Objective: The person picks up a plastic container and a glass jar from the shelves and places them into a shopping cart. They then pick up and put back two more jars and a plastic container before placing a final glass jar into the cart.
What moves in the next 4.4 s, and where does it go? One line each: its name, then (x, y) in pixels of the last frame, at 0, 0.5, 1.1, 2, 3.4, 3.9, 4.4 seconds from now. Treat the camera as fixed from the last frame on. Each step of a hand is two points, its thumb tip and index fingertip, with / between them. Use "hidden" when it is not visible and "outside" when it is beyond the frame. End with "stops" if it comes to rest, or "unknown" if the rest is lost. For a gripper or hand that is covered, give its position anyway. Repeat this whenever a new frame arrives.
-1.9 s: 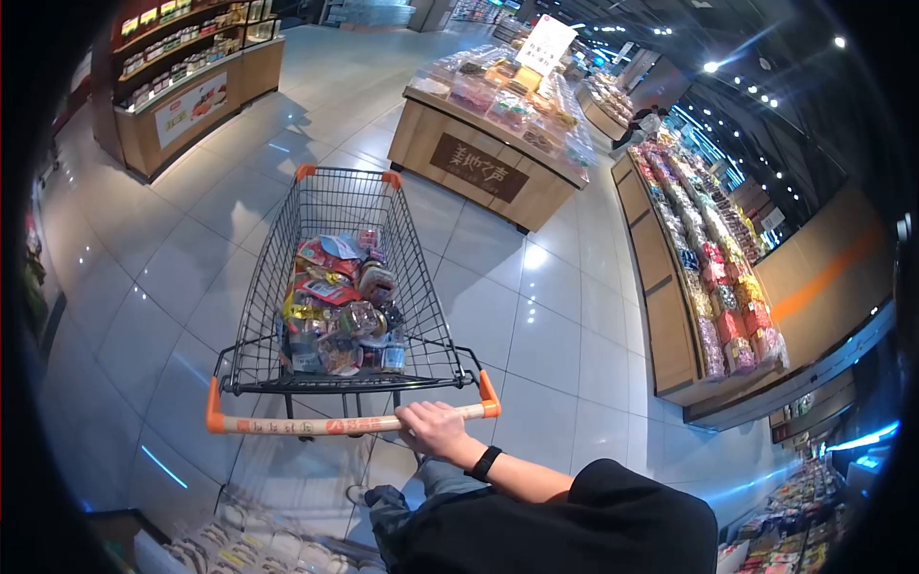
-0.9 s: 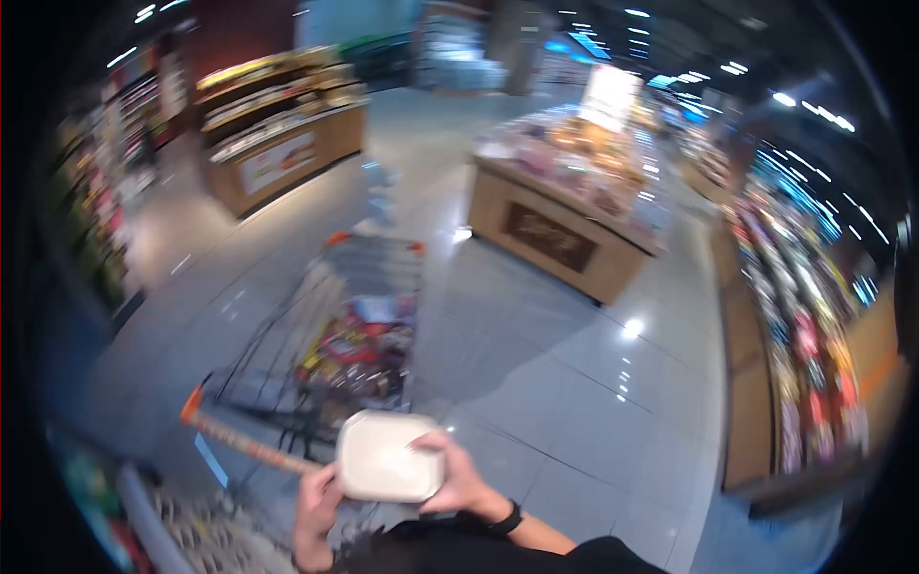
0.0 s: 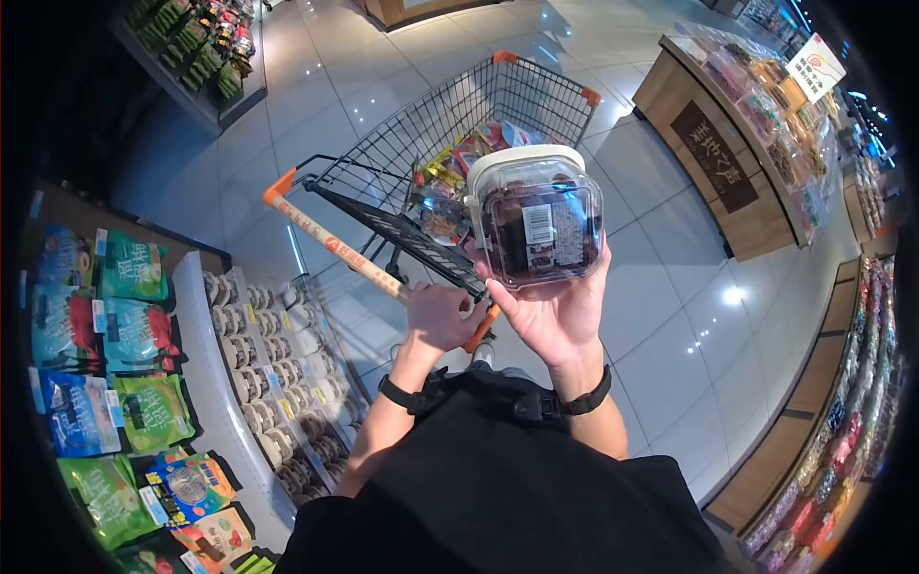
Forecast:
shopping cart with orange corners: (457, 172) (456, 174) (450, 195) (430, 188) (427, 205) (439, 215) (421, 207)
clear plastic tub of dark snacks with cream lid: (536, 218) (529, 258) (548, 234) (485, 204) hidden hidden hidden
left hand: (484, 304)/(464, 312) (487, 308)/(469, 303) (481, 307)/(458, 324) (467, 352)/(446, 360) (466, 347)/(445, 357) (469, 346)/(446, 356) (468, 341)/(452, 352)
right hand: (607, 229)/(506, 214) (510, 322)/(580, 249) (557, 257)/(586, 237) (479, 192)/(502, 181) (569, 164)/(522, 244) (562, 195)/(554, 243) (416, 287)/(419, 268)

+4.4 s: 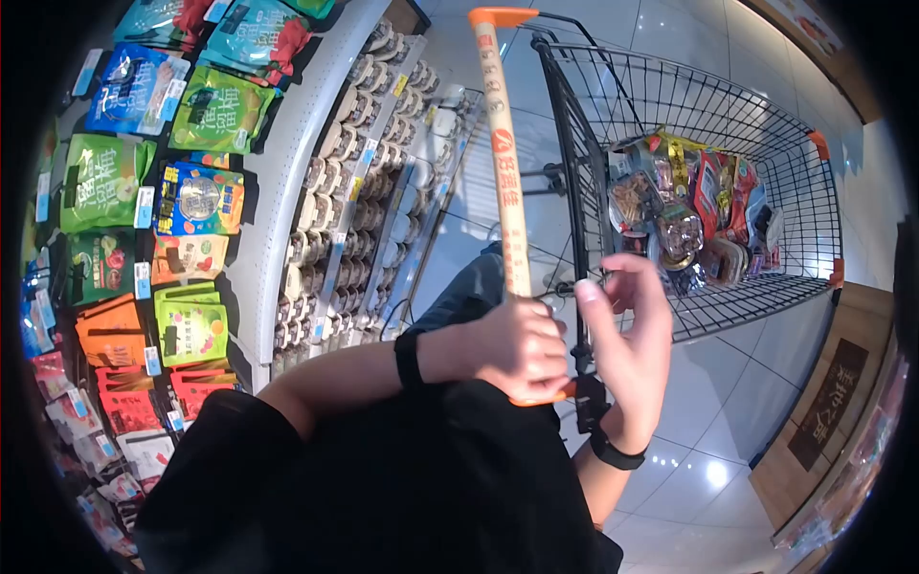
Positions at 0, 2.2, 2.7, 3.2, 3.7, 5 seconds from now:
shopping cart with orange corners: (678, 201) hidden (717, 93) (702, 116) outside (717, 165)
clear plastic tub of wrapped snacks with cream lid: hidden hidden (398, 39) (440, 11) outside (739, 172)

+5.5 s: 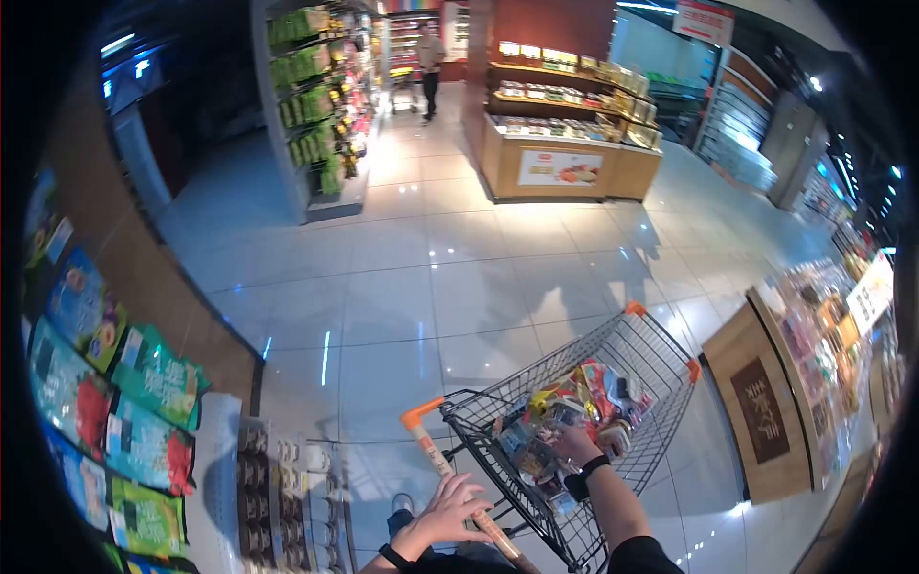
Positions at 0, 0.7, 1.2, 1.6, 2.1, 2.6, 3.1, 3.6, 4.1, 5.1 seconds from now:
shopping cart with orange corners: (560, 423) (579, 418) (580, 396) (580, 396) (580, 396) (580, 396) (580, 396) (580, 396) (580, 396) hidden
left hand: (490, 541)/(491, 509) (382, 400)/(398, 383) (391, 323)/(398, 324) (440, 224)/(443, 226) (492, 193)/(495, 195) (536, 154)/(537, 156) (507, 137)/(506, 138) (493, 115)/(493, 116) (483, 101)/(481, 103) (423, 101)/(422, 105)
right hand: (559, 433)/(556, 432) (398, 455)/(432, 437) (414, 324)/(442, 322) (454, 210)/(473, 214) (499, 168)/(513, 180) (540, 164)/(544, 167) (523, 109)/(530, 108) (493, 101)/(499, 104) (486, 89)/(490, 91) (441, 80)/(443, 83)

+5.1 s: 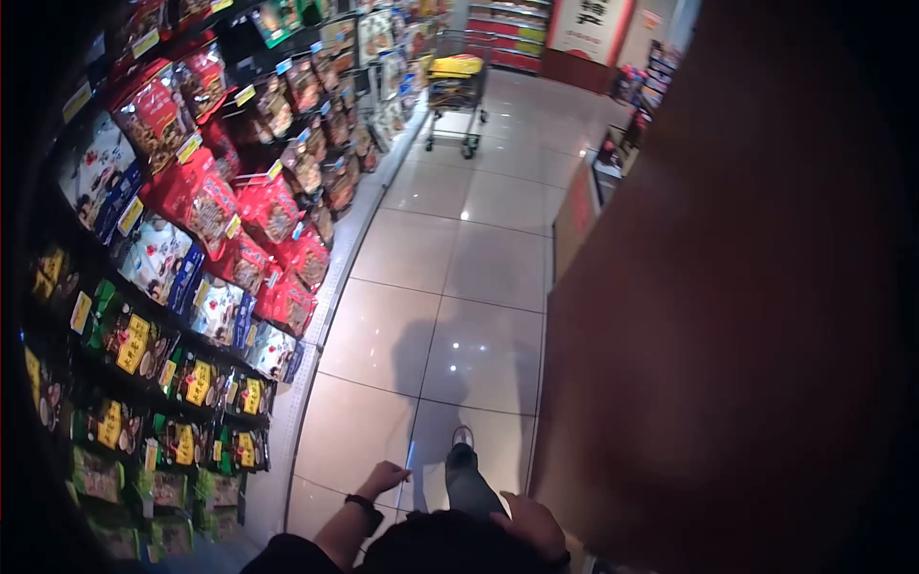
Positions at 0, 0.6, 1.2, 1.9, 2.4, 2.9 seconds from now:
left hand: (409, 471)/(404, 477) (384, 377)/(386, 385) (387, 216)/(386, 220) (426, 227)/(426, 235) (380, 148)/(378, 156) (418, 138)/(416, 144)
right hand: (491, 514)/(504, 493) (474, 262)/(480, 250) (461, 175)/(462, 172) (441, 116)/(433, 114) (421, 94)/(421, 94) (465, 98)/(470, 102)

